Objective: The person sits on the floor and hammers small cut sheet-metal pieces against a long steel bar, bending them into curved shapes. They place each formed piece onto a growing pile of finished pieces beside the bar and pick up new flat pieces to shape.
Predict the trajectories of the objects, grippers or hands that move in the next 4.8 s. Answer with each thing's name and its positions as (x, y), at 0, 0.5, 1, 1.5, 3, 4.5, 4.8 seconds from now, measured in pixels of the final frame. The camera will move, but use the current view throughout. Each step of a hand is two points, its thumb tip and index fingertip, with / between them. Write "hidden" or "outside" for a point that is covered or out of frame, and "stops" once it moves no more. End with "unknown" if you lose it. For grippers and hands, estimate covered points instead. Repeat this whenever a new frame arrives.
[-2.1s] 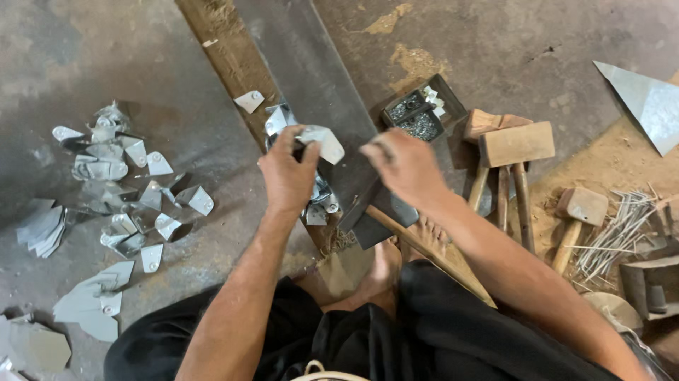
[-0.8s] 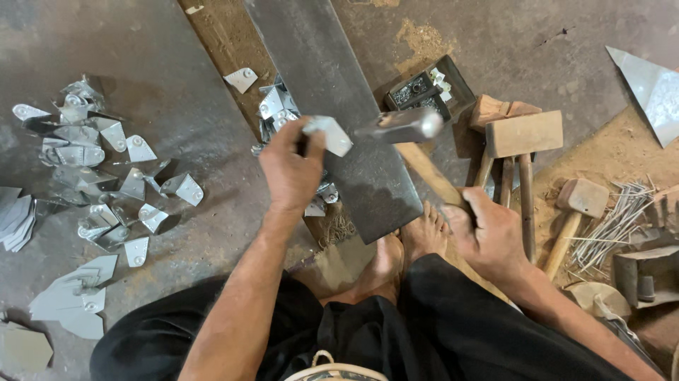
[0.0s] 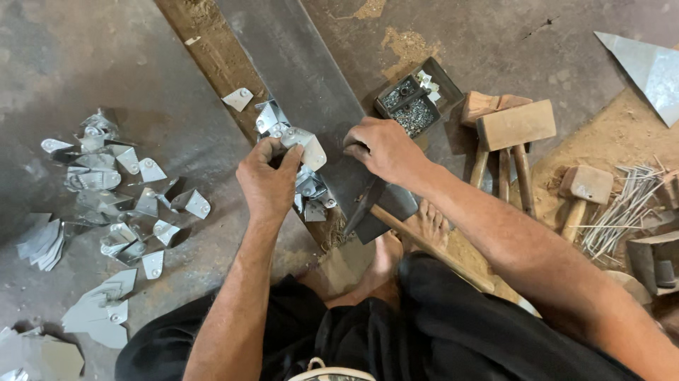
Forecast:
bent sheet-metal bracket: (304, 147) (285, 142) (289, 138) (302, 130) (281, 141) (324, 139) (315, 130)
small dark metal punch: (358, 145) (373, 119) (346, 146) (348, 158) (352, 151) (402, 148) (431, 209)
left hand: (296, 147)/(291, 153) (283, 148)/(282, 157) (282, 143)/(280, 152) (294, 135)/(290, 138) (277, 147)/(276, 152) (314, 137)/(308, 137) (308, 133)/(299, 140)
right hand: (334, 149)/(339, 141) (342, 115)/(344, 107) (320, 142)/(324, 140) (323, 159)/(324, 146) (328, 148)/(325, 138) (370, 148)/(377, 145) (406, 216)/(419, 210)

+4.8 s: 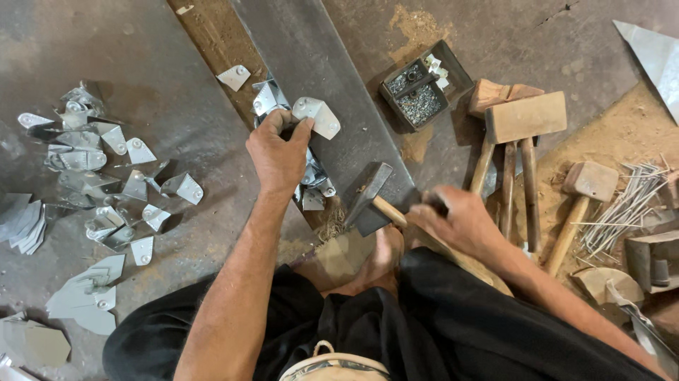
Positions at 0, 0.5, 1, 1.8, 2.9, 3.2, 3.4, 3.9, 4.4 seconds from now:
steel hammer with wooden handle: (403, 221) (403, 221) (403, 221) (408, 208) (380, 165) (410, 151) (476, 186) (413, 182) (457, 177)
bent sheet-metal bracket: (317, 115) (289, 129) (297, 116) (323, 132) (326, 135) (328, 135) (328, 136) (338, 143) (332, 137)
small dark metal punch: (435, 203) (378, 123) hidden hidden hidden hidden hidden hidden hidden
left hand: (309, 118)/(299, 125) (283, 132)/(274, 144) (289, 119)/(284, 126) (312, 131)/(303, 127) (318, 136)/(311, 134) (316, 137)/(311, 133) (316, 138)/(311, 134) (326, 125)/(338, 107) (321, 136)/(319, 122)
right hand: (409, 209)/(422, 204) (347, 123)/(354, 111) (314, 144)/(316, 137) (430, 228)/(442, 218) (407, 200)/(423, 193) (440, 191)/(446, 195) (422, 211)/(419, 195) (428, 213)/(436, 214) (436, 195)/(441, 208)

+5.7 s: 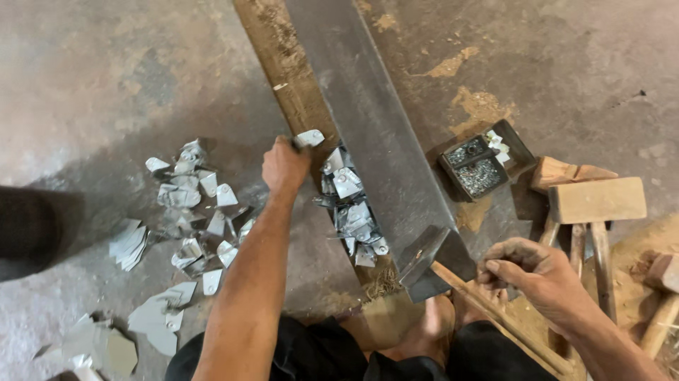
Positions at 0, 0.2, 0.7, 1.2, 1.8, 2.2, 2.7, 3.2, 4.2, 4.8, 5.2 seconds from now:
steel hammer with wooden handle: (465, 290) (465, 290) (465, 290) (465, 290) (465, 290) (465, 290) (465, 290) (463, 281) (470, 244) (446, 238) (478, 235)
bent sheet-metal bracket: (308, 139) (300, 145) (330, 218) (395, 268) (369, 203) (292, 230) (305, 226) (284, 241) (399, 203) stops
small dark metal punch: hidden hidden hidden (430, 262) (477, 261) (532, 273) (519, 269) hidden hidden hidden hidden
left hand: (312, 139)/(292, 138) (302, 133)/(304, 134) (328, 218)/(327, 206) (393, 289)/(387, 263) (360, 205)/(358, 202) (281, 243)/(288, 233) (302, 249)/(269, 226) (291, 226)/(287, 225) (388, 198)/(385, 194) stops
right hand: (495, 263)/(486, 262) (488, 249)/(478, 248) (394, 216)/(398, 205) (410, 268)/(410, 254) (452, 265)/(464, 264) (508, 273)/(514, 268) (497, 269)/(504, 265) (482, 306)/(497, 286) (488, 277)/(506, 281) (469, 273)/(492, 276) (503, 275)/(507, 276)

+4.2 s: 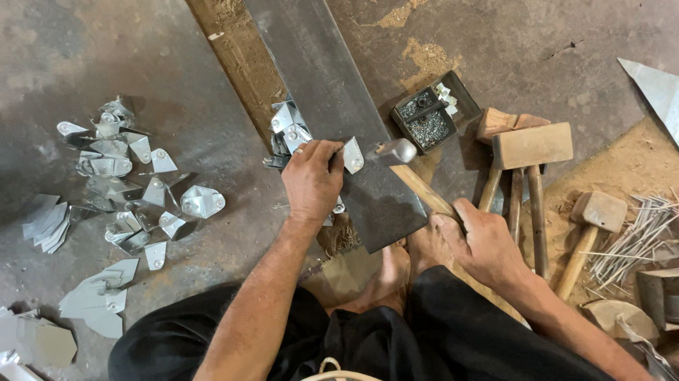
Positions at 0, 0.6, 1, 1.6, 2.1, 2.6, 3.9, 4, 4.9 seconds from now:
steel hammer with wooden handle: (420, 188) (398, 187) (428, 179) (393, 234) (393, 234) (393, 234) (400, 223) (406, 220) (400, 183)
bent sheet-metal bracket: (351, 156) (351, 157) (351, 158) (352, 158) (348, 155) (335, 148) (345, 149) stops
left hand: (341, 152)/(337, 147) (341, 156)/(339, 151) (341, 156)/(339, 150) (336, 144)/(352, 125) (339, 154)/(333, 147) (329, 153)/(323, 150) (334, 148)/(327, 144) (335, 150)/(329, 146) (336, 152)/(332, 149)
right hand: (438, 221)/(455, 224) (422, 220)/(443, 222) (452, 216)/(455, 218) (410, 224)/(418, 228) (425, 126)/(419, 123) (475, 98)/(474, 100) (427, 251)/(444, 243) (438, 245)/(450, 243) (430, 220)/(450, 221)

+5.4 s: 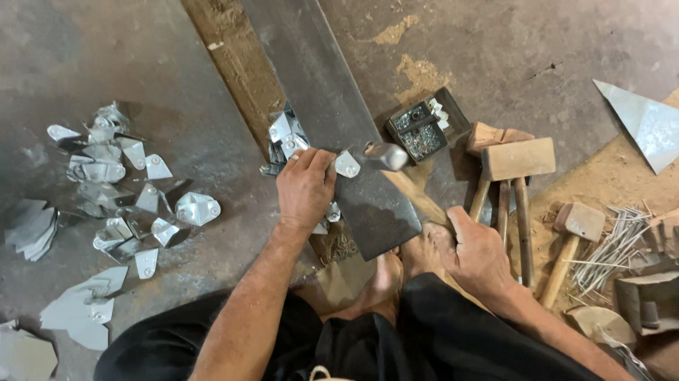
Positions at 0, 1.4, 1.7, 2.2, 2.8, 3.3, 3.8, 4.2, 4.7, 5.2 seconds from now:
steel hammer with wooden handle: (412, 192) (403, 249) (403, 249) (403, 249) (403, 249) (403, 250) (417, 197) (406, 196) (393, 196) (484, 189)
bent sheet-metal bracket: (346, 164) hidden (198, 201) stops
bent sheet-metal bracket: hidden hidden hidden (279, 178) (320, 148) (342, 162) (345, 167) stops
left hand: (333, 162)/(330, 159) (246, 194)/(236, 178) (275, 217)/(283, 201) (282, 187)/(285, 190) (312, 153)/(304, 154) (331, 163)/(324, 158) (333, 167)/(326, 166) stops
right hand: (429, 227)/(444, 225) (431, 276)/(439, 295) (460, 265)/(446, 262) (414, 202)/(409, 205) (338, 167)/(355, 170) (413, 279)/(428, 259) (433, 228)/(444, 227) (419, 223)/(433, 220) (415, 226)/(428, 223) (451, 217)/(453, 212)

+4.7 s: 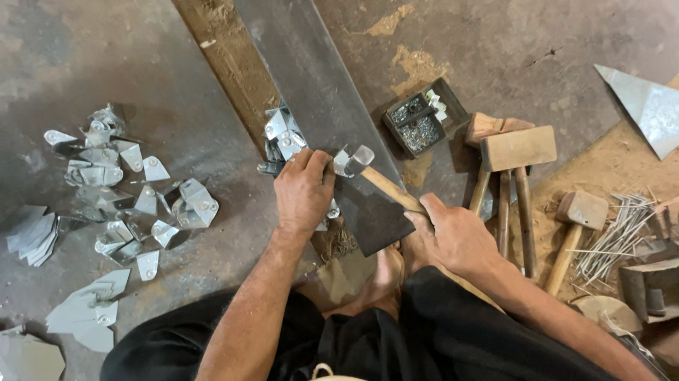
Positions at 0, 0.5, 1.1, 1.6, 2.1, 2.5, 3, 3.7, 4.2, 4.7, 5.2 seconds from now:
steel hammer with wooden handle: (392, 190) (481, 181) (418, 246) (418, 246) (418, 246) (418, 246) (418, 246) (418, 246) (418, 246) (427, 228) (403, 181)
bent sheet-metal bracket: (343, 163) (344, 162) (329, 156) (317, 150) (300, 152) (306, 148) (302, 147) (305, 143) (330, 146) (336, 155) (339, 159)
small dark metal punch: hidden hidden hidden hidden hidden hidden (362, 157) (362, 155) (412, 141) hidden hidden
left hand: (332, 165)/(325, 164) (330, 164)/(325, 166) (343, 154)/(360, 134) (310, 151)/(301, 143) (294, 155)/(289, 156) (298, 150)/(291, 156) (294, 149)/(288, 151) (297, 146)/(291, 152) (321, 146)/(315, 144) (327, 152)/(320, 148) (328, 154)/(324, 153)
right hand: (414, 220)/(427, 217) (449, 210)/(451, 205) (446, 220)/(430, 212) (388, 186)/(388, 182) (349, 170)/(352, 168) (343, 163)/(346, 164) (338, 165)/(343, 163) (334, 159)/(340, 157) (382, 135)/(386, 144) (430, 245)/(444, 238) (404, 200)/(417, 202)

